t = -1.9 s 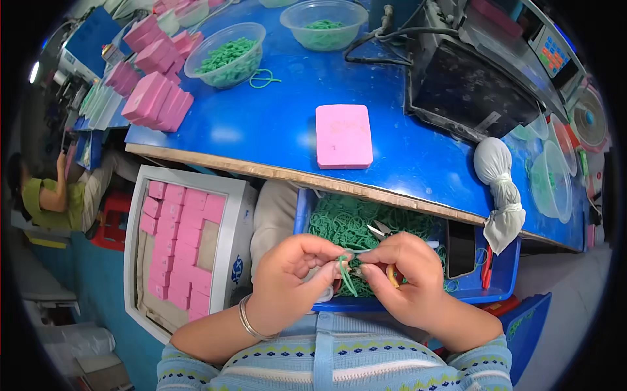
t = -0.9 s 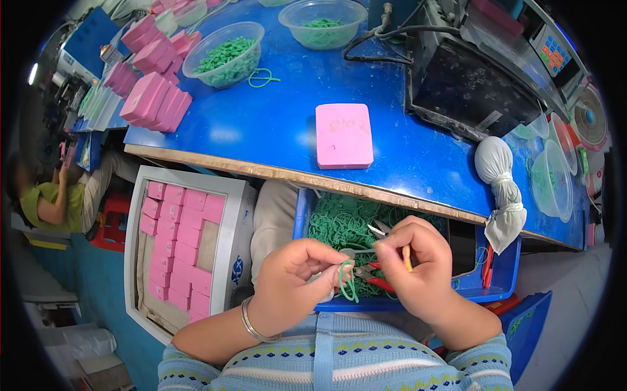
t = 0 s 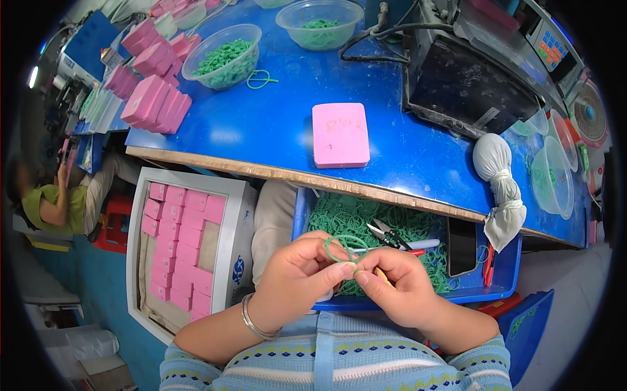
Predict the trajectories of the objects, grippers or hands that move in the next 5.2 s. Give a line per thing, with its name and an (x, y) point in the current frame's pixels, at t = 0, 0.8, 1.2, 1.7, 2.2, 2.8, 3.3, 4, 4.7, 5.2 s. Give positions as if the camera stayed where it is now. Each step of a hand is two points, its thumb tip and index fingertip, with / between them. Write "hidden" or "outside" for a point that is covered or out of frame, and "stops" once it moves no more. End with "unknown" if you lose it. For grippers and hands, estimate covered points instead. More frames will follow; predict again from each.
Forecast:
green wax ring with stem: (345, 250) (366, 296) (358, 259) (361, 260) (359, 263) (358, 266) (353, 266) (350, 247) (350, 247) (343, 254)
yellow rubber mold insert: (382, 277) (390, 262) (395, 254) (398, 252) (402, 249) (400, 252) (401, 262) (379, 274) (379, 274) (373, 280)
left hand: (348, 271)/(346, 263) (344, 281)/(355, 278) (355, 281)/(352, 271) (356, 288)/(362, 280) (349, 277)/(357, 280) (343, 272)/(352, 271) (344, 276)/(351, 250) (337, 263)/(337, 265) (337, 264)/(339, 260) (343, 266)/(336, 271)
right hand: (358, 278)/(352, 279) (347, 270)/(345, 280) (366, 256)/(365, 257) (376, 247)/(369, 264) (382, 248)/(378, 254) (373, 254)/(374, 257) (364, 267)/(366, 263) (348, 278)/(353, 282) (347, 278)/(353, 283) (340, 284)/(351, 287)

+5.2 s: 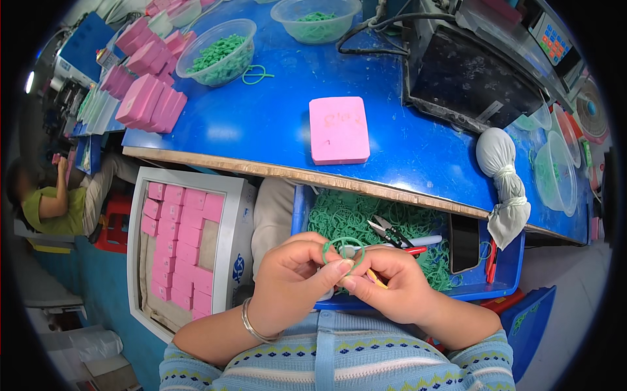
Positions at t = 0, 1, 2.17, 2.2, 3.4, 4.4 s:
green wax ring with stem: (344, 253) (349, 257) (351, 239) (346, 237) hidden hidden
yellow rubber mold insert: (375, 280) (387, 271) hidden hidden (389, 240) (376, 326)
pink rubber mold with writing: (339, 130) (339, 130) (339, 130) (339, 130) (361, 174) (345, 306)
left hand: (344, 265)/(337, 271) (343, 258)/(346, 257) (352, 262)/(345, 261) (345, 261)/(339, 260) (366, 203)/(346, 136) (358, 324)/(368, 250)
right hand: (342, 284)/(352, 286) (356, 277)/(360, 272) (376, 247)/(375, 236) (375, 247)/(372, 229) (388, 232)/(386, 226) (369, 330)/(371, 321)

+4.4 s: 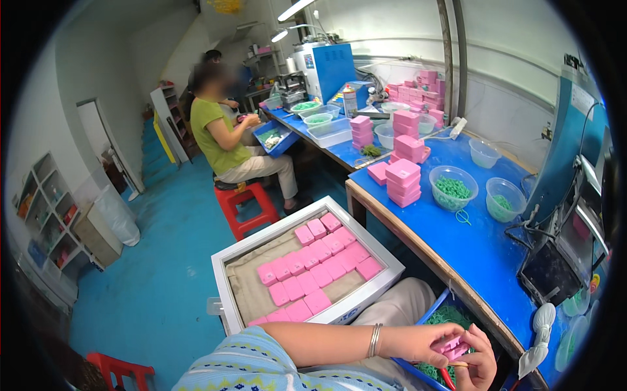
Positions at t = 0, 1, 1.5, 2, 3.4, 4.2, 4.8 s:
yellow rubber mold insert: (458, 364) (452, 334) (449, 335) (454, 352) hidden hidden hidden
pink rubber mold with writing: (451, 347) (447, 343) (444, 343) (454, 352) (460, 330) (474, 336) (489, 280)
left hand: (445, 365)/(462, 338) (456, 314)/(463, 335) (457, 317)/(462, 337) (446, 353)/(452, 346) (455, 322)/(464, 322) (461, 347)/(474, 332) (485, 287)/(496, 259)
right hand: (455, 364)/(457, 361) (460, 340)/(463, 330) (452, 333)/(467, 314) (460, 345)/(469, 346) (474, 336)/(480, 324) (475, 348)/(483, 335) (587, 273)/(565, 272)

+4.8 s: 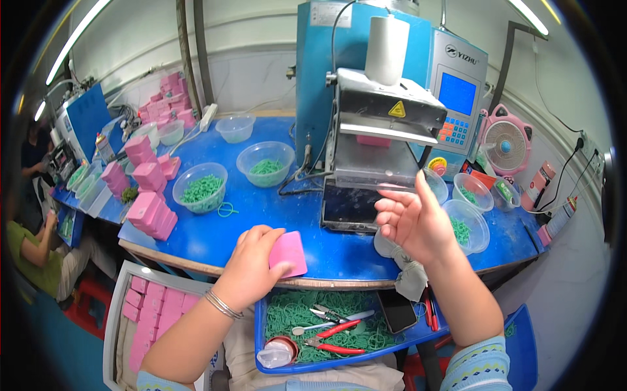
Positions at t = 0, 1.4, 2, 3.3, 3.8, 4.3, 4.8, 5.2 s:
pink rubber mold with writing: (287, 255) (274, 252) (273, 255) hidden hidden hidden hidden hidden
pink rubber mold block: (373, 140) (325, 317) (389, 198) (126, 318) (185, 323) stops
clear plastic plate: (373, 164) (321, 317) (373, 260) hidden hidden hidden hidden (370, 172)
pink rubber mold with yellow arc inside: (182, 360) (182, 360) (182, 360) (182, 360) (183, 362) (184, 364) (241, 334) (303, 338)
left hand: (288, 264)/(279, 232) (315, 347)/(321, 329) (279, 279)/(265, 250) (147, 327)/(113, 312) (192, 335)/(195, 332) (186, 369)/(181, 355) (255, 350)/(240, 318) (311, 363)/(303, 322)
right hand: (417, 174)/(380, 191) (334, 362)/(318, 356) (436, 305)/(390, 270) unknown

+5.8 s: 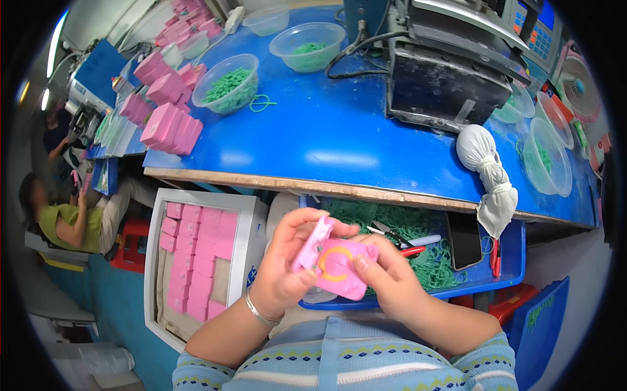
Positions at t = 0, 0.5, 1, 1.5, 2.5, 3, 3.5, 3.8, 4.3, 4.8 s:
pink rubber mold with yellow arc inside: (333, 262) (324, 265) (353, 260) (351, 266) (309, 131) stops
green wax ring on pink core: hidden hidden hidden (342, 264) (369, 233) (319, 237) (334, 253) (335, 260) (337, 268) (333, 262)
red-handled cutting pliers: (407, 254) (407, 254) (407, 254) (407, 254) (407, 254) (382, 266) (390, 264) (382, 262) (384, 270) (374, 266)
left hand: (322, 274)/(320, 213) (290, 217)/(335, 223) (354, 272)/(342, 243) (322, 251)/(320, 245) (359, 246)/(372, 201) (326, 253)/(315, 213) (334, 269)/(334, 232) (334, 267)/(343, 236) (336, 271)/(346, 243) (325, 251)/(342, 238)
right hand: (360, 252)/(346, 250) (344, 284)/(352, 228) (357, 268)/(358, 253) (355, 273)/(359, 259) (381, 265)/(383, 242) (386, 283)/(394, 272) (390, 277)/(403, 272) (383, 281)/(400, 269) (382, 286)/(398, 276) (377, 286)/(396, 272)

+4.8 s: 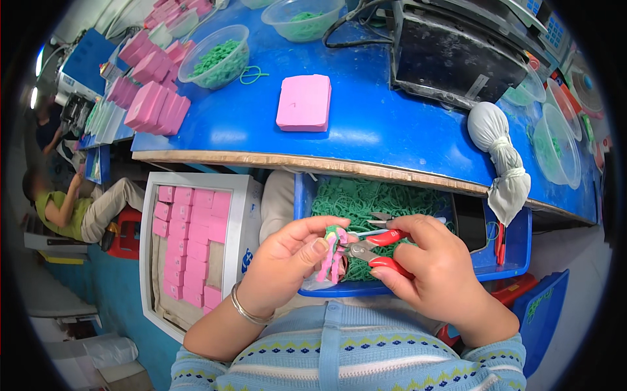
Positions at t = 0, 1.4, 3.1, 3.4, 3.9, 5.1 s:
green wax ring on pink core: (332, 249) (351, 257) (361, 259) (362, 260) (364, 268) (365, 262)
left hand: (324, 238)/(342, 221) (337, 256)/(339, 244) (349, 267)/(352, 248) (345, 271)/(348, 248) (351, 278)/(351, 259) (348, 271)/(339, 266)
right hand: (381, 276)/(401, 260) (374, 261)/(366, 259) (372, 264)/(362, 252) (373, 264)/(364, 253) (374, 269)/(369, 262) (374, 259)/(373, 251)

